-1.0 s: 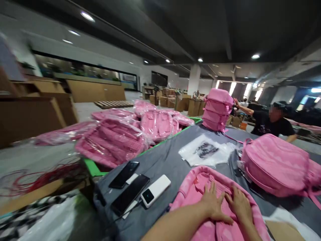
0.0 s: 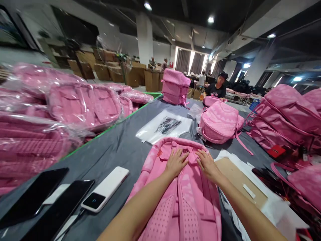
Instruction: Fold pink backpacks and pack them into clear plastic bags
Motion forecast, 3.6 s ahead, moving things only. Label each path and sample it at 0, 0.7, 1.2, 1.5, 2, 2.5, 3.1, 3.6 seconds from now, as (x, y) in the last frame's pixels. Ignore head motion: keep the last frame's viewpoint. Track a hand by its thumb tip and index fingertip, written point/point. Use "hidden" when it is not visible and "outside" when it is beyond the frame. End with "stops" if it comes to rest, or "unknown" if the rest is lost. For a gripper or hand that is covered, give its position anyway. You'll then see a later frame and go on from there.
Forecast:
pink backpack: (178, 194) (178, 193) (176, 191) (176, 189) (179, 210) (181, 184) (180, 200) (182, 187)
left hand: (187, 160)/(188, 153) (185, 221)/(180, 228) (175, 206)/(182, 184) (176, 206)/(182, 184) (189, 201)/(184, 185) (184, 163)/(181, 160) (181, 164)/(181, 162) (184, 171)/(186, 158)
right hand: (195, 162)/(191, 154) (183, 179)/(181, 169) outside (167, 239)/(166, 236) (195, 173)/(190, 168) unknown

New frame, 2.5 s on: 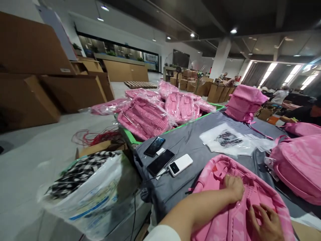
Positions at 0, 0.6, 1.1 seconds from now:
pink backpack: (236, 211) (231, 226) (238, 214)
left hand: (245, 191)/(240, 184) (241, 188)/(241, 187) (244, 198)/(249, 187)

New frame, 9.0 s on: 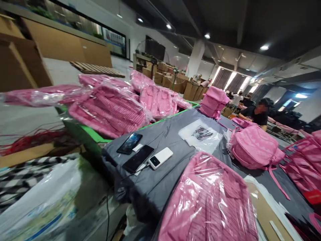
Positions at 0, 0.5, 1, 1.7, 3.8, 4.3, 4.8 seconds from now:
pink backpack: hidden (200, 194) (207, 170) (207, 170) hidden (218, 178) (218, 178)
clear plastic bag: hidden (203, 202) (208, 195) (208, 195) (212, 197) (197, 194) (206, 195)

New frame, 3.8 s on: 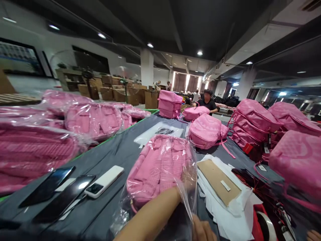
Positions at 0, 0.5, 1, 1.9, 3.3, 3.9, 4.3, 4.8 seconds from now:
clear plastic bag: (158, 187) (155, 193) (164, 188) (163, 188) (166, 193) (159, 197) (163, 192) (167, 183)
right hand: (200, 223)/(192, 212) (195, 237)/(199, 221) (209, 232)/(216, 225) (214, 223)/(220, 225) unknown

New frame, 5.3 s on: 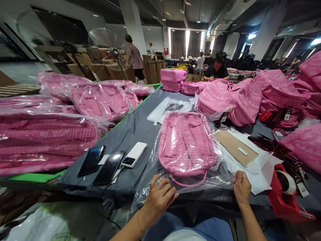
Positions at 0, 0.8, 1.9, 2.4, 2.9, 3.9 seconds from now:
clear plastic bag: (186, 155) (187, 153) (183, 148) (181, 149) (182, 149) (185, 146)
left hand: (176, 190)/(176, 192) (174, 170)/(174, 174) (179, 165)/(174, 172) (177, 166)/(174, 168) (178, 166)/(173, 172) (174, 166)/(171, 170)
right hand: (238, 170)/(234, 177) (242, 172)/(237, 178) (296, 193)/(296, 197) (304, 201)/(301, 209) (267, 207)/(269, 219) (206, 152)/(206, 153)

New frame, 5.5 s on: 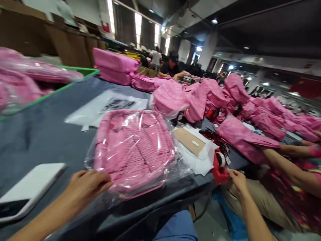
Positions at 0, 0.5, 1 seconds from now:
right hand: (227, 168)/(225, 172) (225, 184)/(228, 193) (102, 191)/(124, 180)

